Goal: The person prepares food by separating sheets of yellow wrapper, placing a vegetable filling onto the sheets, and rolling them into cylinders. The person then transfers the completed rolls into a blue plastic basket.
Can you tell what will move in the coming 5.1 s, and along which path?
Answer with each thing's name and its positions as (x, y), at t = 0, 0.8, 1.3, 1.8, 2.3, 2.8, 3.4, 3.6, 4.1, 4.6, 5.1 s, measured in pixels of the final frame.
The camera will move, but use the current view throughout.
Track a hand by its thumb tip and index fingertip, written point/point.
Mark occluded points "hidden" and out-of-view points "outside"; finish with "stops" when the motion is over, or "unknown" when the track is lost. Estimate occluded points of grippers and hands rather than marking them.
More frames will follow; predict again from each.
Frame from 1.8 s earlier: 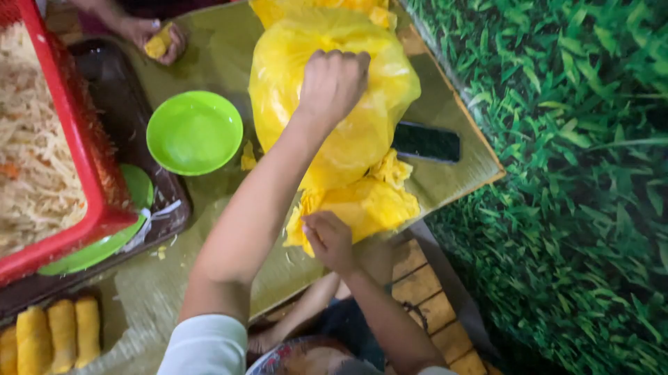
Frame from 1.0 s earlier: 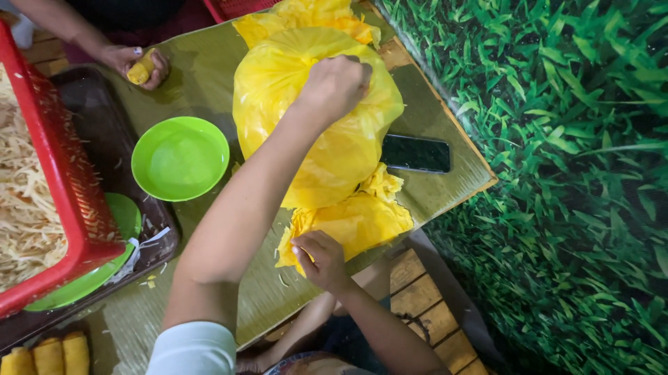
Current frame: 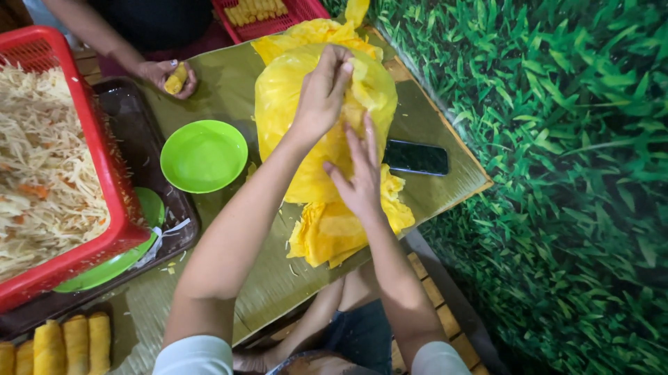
yellow plastic bag: (324, 120) (300, 149) (300, 149) (300, 149) (300, 149) (300, 149) (314, 121) (311, 124) stops
pale yellow wrapper sheet: hidden (250, 244) (238, 279) (242, 272) (270, 264) (265, 261) stops
left hand: (351, 64)/(350, 68) (235, 207)/(256, 193) (248, 249)/(248, 244) (258, 257)/(266, 239) (263, 263)/(263, 249) (294, 211)/(294, 201) (296, 173)/(305, 150) (295, 199)/(272, 191) (314, 161)/(306, 166) (287, 148)/(292, 143) (302, 156)/(306, 139)
right hand: (325, 162)/(346, 124) (293, 215)/(294, 182) (288, 227)/(285, 219) (275, 273)/(277, 225) (282, 260)/(278, 237) (327, 214)/(326, 198) (360, 154)/(349, 144) (361, 164)/(358, 133) (369, 90)/(367, 90) (315, 149)/(306, 90) (314, 124)/(300, 73)

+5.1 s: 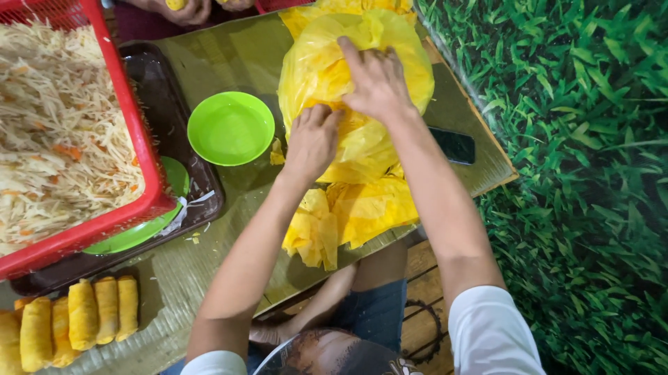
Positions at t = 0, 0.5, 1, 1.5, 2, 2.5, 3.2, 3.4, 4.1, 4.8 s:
yellow plastic bag: (355, 92) (348, 106) (316, 128) (316, 128) (316, 128) (316, 128) (352, 107) (364, 90) (436, 68) (426, 104)
round stack of yellow wrappers: (342, 85) (364, 64) (380, 104) (265, 246) (260, 254) (256, 254) (256, 246) stops
left hand: (336, 128)/(341, 111) (346, 78)/(358, 76) (346, 145)/(341, 122) (279, 239)/(270, 217) (199, 309)/(196, 281) (255, 242)/(256, 207) (330, 112)/(308, 108) (352, 81)/(332, 71) (436, 92)/(424, 81) (386, 146)/(382, 108)
right hand: (350, 96)/(342, 39) (391, 78)/(383, 35) (398, 165)/(421, 127) (278, 298)/(262, 299) (268, 306)/(230, 309) (306, 276)/(301, 242) (398, 141)/(405, 124) (408, 109)/(419, 103) (478, 91)/(484, 76) (436, 172)/(460, 124)

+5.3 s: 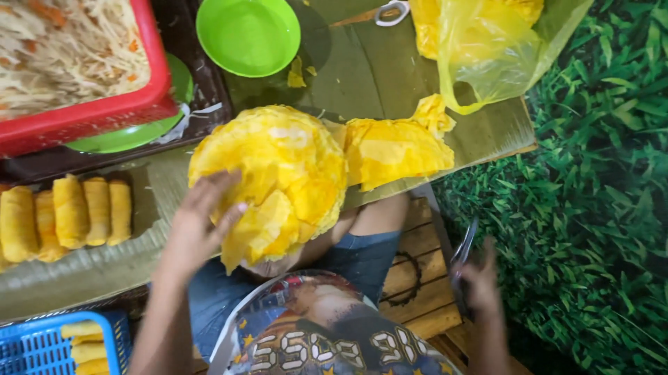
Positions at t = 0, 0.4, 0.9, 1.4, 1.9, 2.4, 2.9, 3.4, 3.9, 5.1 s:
yellow plastic bag: (496, 42) (496, 42) (496, 42) (496, 42) (496, 42) (496, 42) (496, 42) (496, 42) (490, 29) outside
round stack of yellow wrappers: (269, 182) (267, 175) (266, 178) (271, 176) (275, 168) (314, 118) (390, 50) (372, 56) stops
left hand: (243, 208)/(240, 175) (283, 239)/(265, 195) (248, 231)/(250, 222) (229, 205)/(173, 191) (238, 197)/(203, 183) (280, 189)/(228, 169) (359, 62)/(326, 25) (346, 81)/(312, 42) (338, 175)/(344, 154) (502, 43)/(516, 46)
right hand: (452, 263)/(486, 238) (414, 330)/(442, 324) (392, 245)/(406, 238) (346, 200)/(333, 203) (312, 192)/(340, 164) (365, 161)/(379, 116) (417, 80)/(427, 63) (391, 96)/(430, 81) (432, 36)/(452, 4) (478, 66)/(483, 72)

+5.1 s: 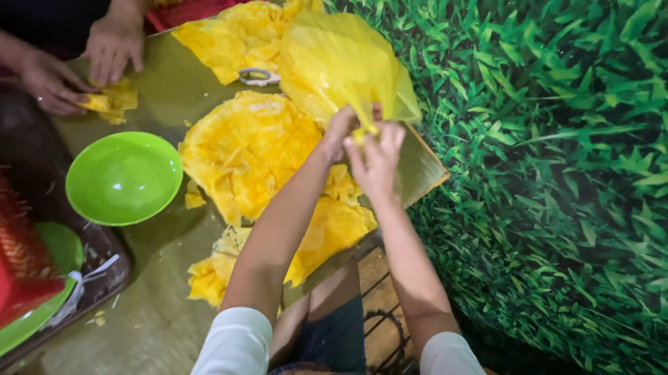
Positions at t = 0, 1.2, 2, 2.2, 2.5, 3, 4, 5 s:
yellow plastic bag: (347, 71) (343, 60) (329, 54) (307, 163) stops
pale yellow wrapper sheet: (217, 271) (217, 271) (217, 271) (217, 271) (217, 271) (227, 273) (166, 296) (181, 308)
left hand: (365, 108)/(379, 106) (356, 108)/(355, 112) (346, 99)/(358, 100) (386, 144)/(377, 129) (396, 171)/(375, 139) (225, 294)/(227, 288) (144, 304)/(156, 293) (182, 289)/(177, 284)
right hand: (347, 138)/(355, 140) (380, 91)/(382, 89) (374, 127)/(377, 120) (374, 143)/(375, 129) (399, 146)/(398, 134) (258, 274)/(259, 257) (277, 226)/(273, 222) (195, 295)/(184, 289)

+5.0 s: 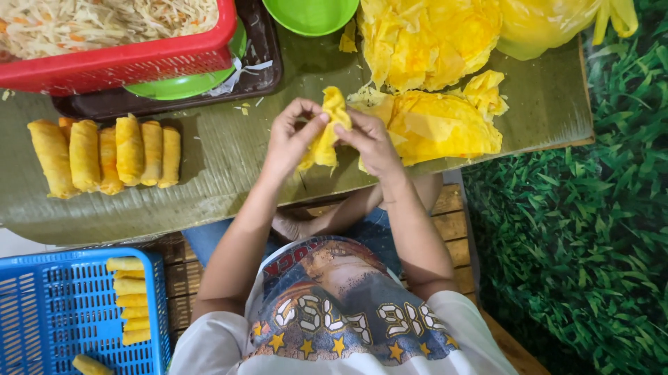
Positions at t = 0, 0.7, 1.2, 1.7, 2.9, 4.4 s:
pale yellow wrapper sheet: (327, 129) (315, 129) (305, 129) (254, 98) (296, 119) (318, 110)
left hand: (328, 115)/(322, 111) (277, 97)/(285, 97) (271, 110)/(272, 96) (266, 106)/(231, 53) (332, 141)/(336, 118) (406, 96)/(401, 66)
right hand: (336, 126)/(331, 115) (363, 105)/(359, 105) (333, 152)/(340, 144) (350, 153)/(359, 133) (412, 96)/(417, 90) (420, 120)/(435, 97)

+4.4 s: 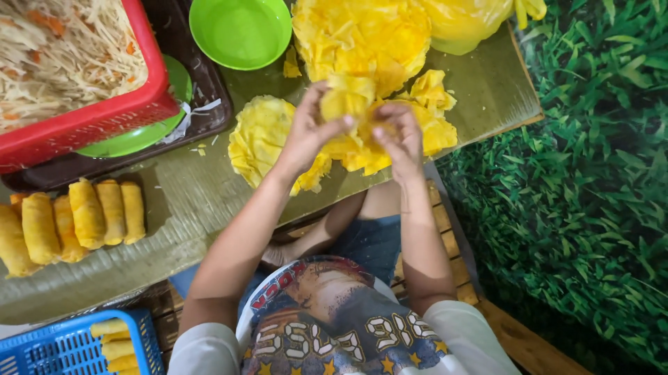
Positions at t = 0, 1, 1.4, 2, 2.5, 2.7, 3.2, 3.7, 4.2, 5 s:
torn yellow wrapper piece: (350, 104) (341, 100) (284, 82) (244, 204) (251, 220) (248, 222) (287, 182) (291, 177) (284, 192) (279, 177)
left hand: (347, 113)/(336, 87) (325, 111)/(318, 96) (261, 67)/(264, 69) (305, 189)/(301, 172) (310, 198)/(311, 196) (312, 207)/(314, 198) (290, 146)/(286, 125) (272, 167)/(257, 131) (245, 209)/(238, 194) outside/(24, 232)
right hand: (368, 132)/(379, 108) (365, 99)/(374, 119) (379, 98)/(388, 118) (328, 159)/(331, 138) (360, 149)/(355, 138) (319, 192)/(314, 185) (302, 195)/(303, 164) (301, 183)/(286, 152) (286, 178)/(278, 154) (105, 199)/(126, 197)

